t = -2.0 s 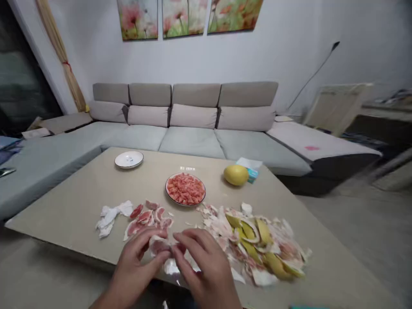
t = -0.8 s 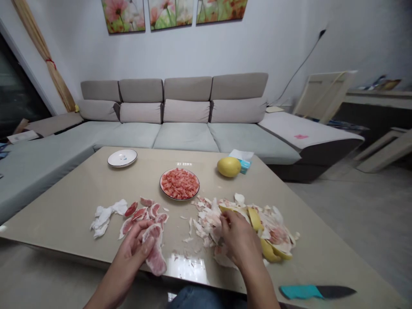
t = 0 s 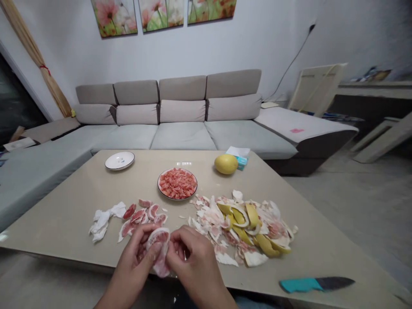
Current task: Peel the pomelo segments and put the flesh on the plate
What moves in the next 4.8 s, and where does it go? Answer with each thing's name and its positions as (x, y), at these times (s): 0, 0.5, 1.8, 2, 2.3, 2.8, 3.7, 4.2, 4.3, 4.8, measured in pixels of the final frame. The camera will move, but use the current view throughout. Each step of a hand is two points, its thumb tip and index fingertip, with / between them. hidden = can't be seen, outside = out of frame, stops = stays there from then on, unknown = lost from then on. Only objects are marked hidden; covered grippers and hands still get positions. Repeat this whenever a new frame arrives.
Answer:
pink pomelo segment: (160, 251) (153, 254) (157, 255) (158, 253) (161, 255) (160, 253) (156, 244) (164, 234) (164, 236) (166, 242)
left hand: (161, 239)/(160, 229) (158, 234)/(163, 232) (163, 235)/(169, 231) (162, 234)/(167, 227) (164, 237)/(169, 226) (168, 235)/(173, 229) (162, 228)/(166, 224) (174, 228)/(174, 225) (179, 250)/(175, 227) (170, 248)/(174, 226)
right hand: (176, 242)/(171, 248) (218, 214)/(213, 210) (217, 209)/(217, 216) (213, 213)/(207, 206) (180, 245)/(169, 239) (183, 241)/(178, 245) (226, 215)/(220, 218) (182, 237)/(172, 232) (185, 236)/(173, 232) (186, 244)/(176, 244)

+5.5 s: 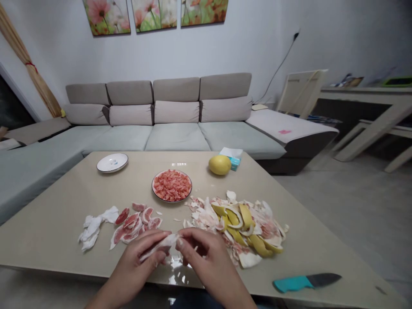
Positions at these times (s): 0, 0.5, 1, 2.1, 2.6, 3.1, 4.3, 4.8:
pink pomelo segment: (161, 247) (158, 234) (145, 231) (145, 243) (147, 241) (151, 239) (153, 243) (157, 241)
strip of white pomelo pith: (171, 239) (176, 228) hidden hidden hidden hidden hidden hidden
left hand: (166, 250)/(171, 235) (158, 227)/(162, 224) (140, 222)/(147, 213) (148, 243)/(153, 228) (145, 237)/(148, 230) (148, 234)/(148, 226) (150, 234)/(148, 219) (152, 236)/(148, 222)
right hand: (176, 240)/(171, 243) (188, 226)/(183, 231) (218, 214)/(207, 207) (160, 249)/(154, 242) (194, 220)/(187, 217) (219, 218)/(210, 212) (184, 229)/(180, 235) (215, 221)/(218, 228)

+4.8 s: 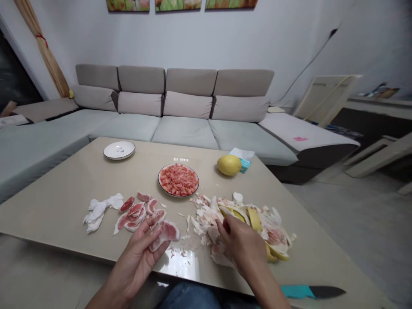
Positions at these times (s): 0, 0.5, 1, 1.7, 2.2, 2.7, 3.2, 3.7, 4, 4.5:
pink pomelo segment: (165, 233) (164, 233) (164, 234) (162, 231) (157, 234) (137, 271) (114, 266) (126, 256) (133, 258) (131, 265)
left hand: (160, 228)/(156, 214) (159, 228)/(158, 215) (161, 228)/(167, 221) (160, 225)/(163, 215) (161, 236)/(156, 223) (137, 285)/(145, 239) (117, 252)/(125, 224) (127, 248)/(129, 226) (133, 249)/(134, 227) (129, 255)/(136, 231)
right hand: (223, 221)/(225, 228) (196, 233)/(190, 226) (187, 238)/(178, 246) (227, 221)/(224, 227) (225, 226)/(219, 223) (149, 271)/(149, 249) (124, 254)/(120, 246) (141, 250)/(134, 264) (148, 251)/(147, 261) (144, 252)/(152, 257)

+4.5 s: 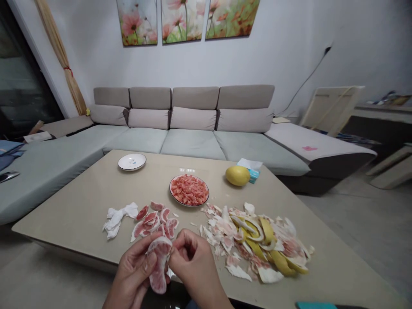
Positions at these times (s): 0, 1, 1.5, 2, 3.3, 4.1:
pink pomelo segment: (159, 262) (161, 252) (161, 253) (164, 257) (180, 274) (184, 278)
left hand: (158, 251)/(158, 234) (174, 252)/(172, 250) (174, 252)/(169, 252) (172, 252)/(169, 258) (179, 280)/(182, 271) (182, 284)/(187, 264)
right hand: (169, 250)/(176, 255) (186, 244)/(189, 250) (185, 246)/(188, 254) (188, 254)/(195, 264) (201, 274)/(192, 276) (204, 289)/(197, 290)

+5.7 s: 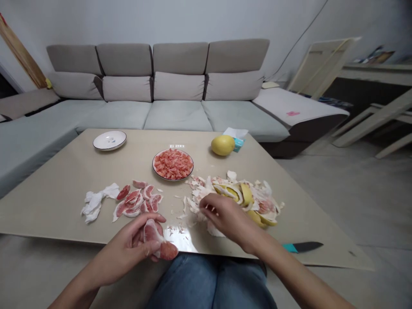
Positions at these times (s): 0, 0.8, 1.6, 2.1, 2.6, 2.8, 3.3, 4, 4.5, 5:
pink pomelo segment: (158, 241) (157, 255) (152, 243) (150, 254) (153, 254) (154, 256) (153, 264) (154, 262) (140, 249) (141, 242)
left hand: (161, 240)/(165, 222) (159, 238)/(169, 222) (154, 247)/(156, 222) (151, 253)/(153, 257) (153, 251)/(158, 256) (154, 254)/(160, 258) (155, 260)/(165, 263) (153, 260)/(159, 265) (147, 251)/(141, 247) (146, 247)/(139, 240)
right hand: (205, 208)/(200, 212) (177, 244)/(174, 259) (198, 213)/(198, 220) (217, 203)/(211, 194) (204, 200)/(199, 191) (184, 239)/(176, 239) (171, 256)/(174, 265) (186, 255)/(178, 258) (185, 234)/(186, 236) (164, 239)/(172, 245)

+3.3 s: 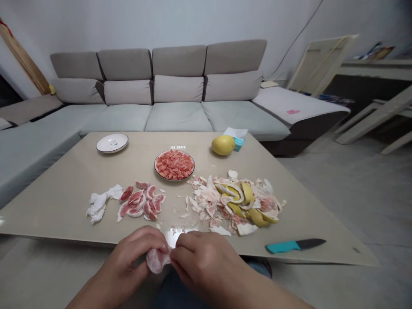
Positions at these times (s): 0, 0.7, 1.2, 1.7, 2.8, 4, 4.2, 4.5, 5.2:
pink pomelo segment: (158, 259) (159, 257) (145, 245) (146, 239) (146, 219) (152, 236) (152, 240) (151, 238) (144, 220)
small chunk of red pomelo flesh: hidden hidden hidden hidden hidden hidden hidden (170, 241) (181, 170)
left hand: (160, 255)/(169, 258) (158, 255)/(164, 259) (151, 247)/(146, 243) (151, 243)/(144, 237) (150, 221)/(148, 215) (160, 237)/(153, 228) (160, 242)/(155, 231) (156, 238)/(153, 231) (147, 216)/(146, 216)
right hand: (175, 252)/(178, 261) (189, 251)/(182, 254) (187, 230)/(189, 232) (168, 234)/(175, 241) (217, 198)/(221, 204) (172, 238)/(170, 227) (165, 241)/(163, 236) (169, 233)/(167, 235) (177, 167)/(179, 173)

